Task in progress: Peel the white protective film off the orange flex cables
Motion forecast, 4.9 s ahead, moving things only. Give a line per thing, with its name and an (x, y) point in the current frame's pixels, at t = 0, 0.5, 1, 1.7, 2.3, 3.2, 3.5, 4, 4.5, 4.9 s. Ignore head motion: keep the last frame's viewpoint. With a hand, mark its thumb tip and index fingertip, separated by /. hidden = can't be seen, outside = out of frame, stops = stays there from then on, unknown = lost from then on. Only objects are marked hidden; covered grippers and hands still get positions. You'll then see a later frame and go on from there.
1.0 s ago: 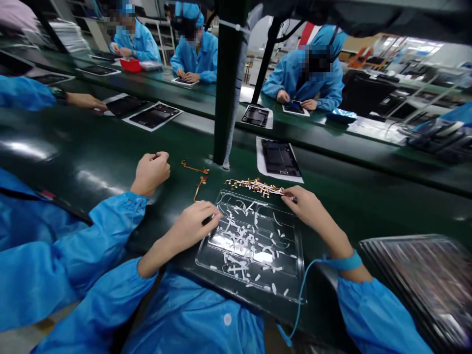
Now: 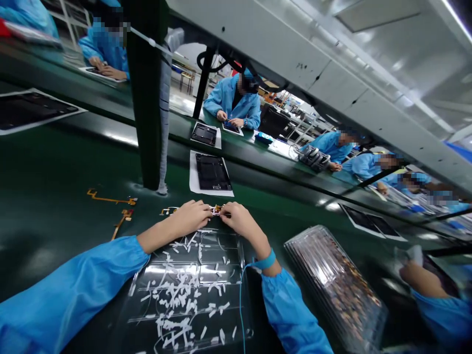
orange flex cable: hidden (236, 202) (218, 205) (201, 245) (200, 249) (195, 255) (196, 255) stops
left hand: (209, 218)/(210, 218) (209, 218)/(210, 219) (220, 206)/(220, 203) (198, 251)/(203, 240) (196, 257)/(197, 252) (186, 256)/(190, 255) (190, 261)/(192, 257) (187, 260)/(189, 260) (181, 251)/(187, 248) (189, 257)/(191, 250)
right hand: (217, 215)/(219, 210) (231, 195)/(231, 195) (220, 207)/(219, 206) (201, 255)/(203, 249) (200, 259)/(200, 255) (199, 264)/(202, 259) (199, 258)/(200, 261) (197, 265)/(199, 264) stops

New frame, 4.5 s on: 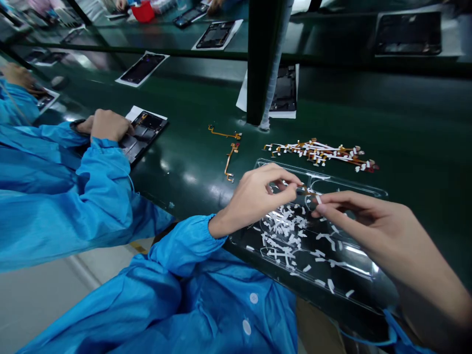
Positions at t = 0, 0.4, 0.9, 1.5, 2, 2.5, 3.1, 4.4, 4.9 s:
orange flex cable: (311, 198) (316, 199) (329, 205) (351, 214) (338, 215) (330, 204) (318, 196) (309, 181) (294, 179)
left hand: (293, 186)/(300, 185) (305, 194)/(308, 187) (297, 194)/(298, 196) (350, 225)/(341, 213) (334, 218)/(326, 213) (331, 211)/(328, 204) (329, 207)/(321, 202) (318, 196)/(314, 194) (287, 183)/(291, 183)

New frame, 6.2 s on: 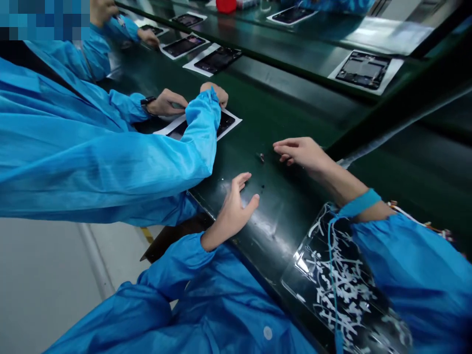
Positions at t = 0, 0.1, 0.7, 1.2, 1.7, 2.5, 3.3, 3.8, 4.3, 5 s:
orange flex cable: hidden hidden hidden hidden outside (441, 269) (423, 264) (425, 265) (433, 270) (429, 273)
left hand: (258, 196)/(253, 176) (260, 202)/(262, 185) (293, 223)/(302, 225) (316, 239)/(323, 243) (316, 238)/(324, 243) (436, 265)/(437, 260) (410, 257)/(417, 256) (422, 264)/(412, 258) (390, 265)/(387, 265) (388, 239)/(392, 233)
right hand: (272, 151)/(274, 152) (292, 147)/(292, 148) (417, 237)/(415, 233) (408, 237)/(411, 232) outside (459, 289)/(447, 278) (446, 286)/(422, 270) (440, 284)/(419, 267) (456, 290)/(429, 276) (437, 288)/(415, 278)

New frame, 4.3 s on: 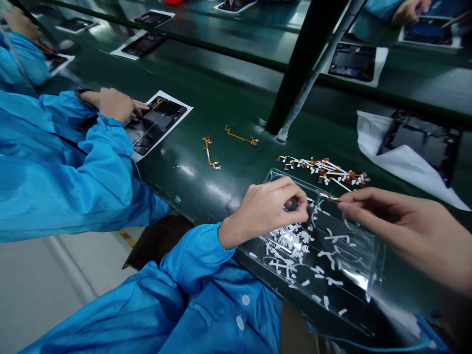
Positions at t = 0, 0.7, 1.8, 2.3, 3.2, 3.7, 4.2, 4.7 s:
orange flex cable: (332, 200) (328, 202) hidden (341, 214) (327, 200) (321, 197) (329, 195) (319, 192)
left hand: (303, 204)/(304, 205) (296, 181)/(301, 177) (295, 203)/(288, 207) (329, 215)/(332, 215) (330, 208)/(323, 205) (340, 205)/(315, 209) (315, 194)/(318, 189) (322, 203)/(318, 175)
right hand: (338, 208)/(335, 207) (327, 210)/(325, 211) unknown

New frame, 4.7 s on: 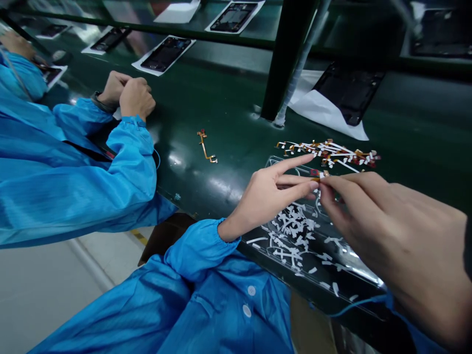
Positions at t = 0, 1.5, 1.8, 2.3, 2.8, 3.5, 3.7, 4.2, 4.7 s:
orange flex cable: (319, 177) (235, 153) stops
orange flex cable: hidden hidden hidden (334, 169) (296, 187) (315, 196) (314, 193) (303, 196) (301, 199)
left hand: (322, 187)/(317, 159) (232, 192)/(242, 197) (234, 195)/(244, 199) (255, 190)/(262, 188) (289, 187)/(293, 184) (309, 199)/(310, 195) (303, 195)/(305, 190) (296, 195)/(300, 195) (292, 201)/(295, 198)
right hand: (324, 198)/(327, 187) (329, 144)/(332, 147) (330, 164)/(336, 162) (349, 169)/(350, 172) (298, 196)/(298, 200) (319, 204)/(321, 205) (316, 204)/(317, 203) (308, 204)/(303, 207) (299, 208)/(299, 210)

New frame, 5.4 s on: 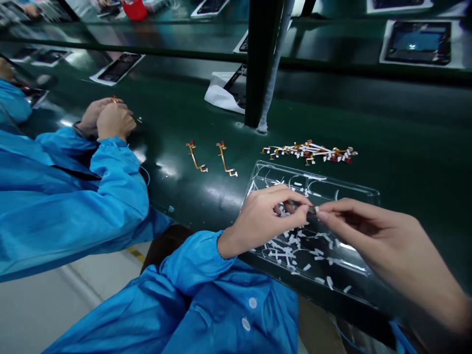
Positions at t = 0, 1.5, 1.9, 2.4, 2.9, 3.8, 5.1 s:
orange flex cable: (313, 208) (315, 214) (320, 220) (314, 223) (329, 223) hidden (334, 204)
left hand: (304, 209)/(310, 206) (305, 205)/(306, 206) (302, 204)/(305, 195) (307, 215)/(306, 217) (313, 218)/(310, 213) (282, 204)/(284, 204) (328, 208)/(334, 200)
right hand: (320, 216)/(320, 218) (320, 226)/(315, 226) (318, 226)/(313, 226) (315, 229)/(308, 227) (335, 233)/(329, 231) unknown

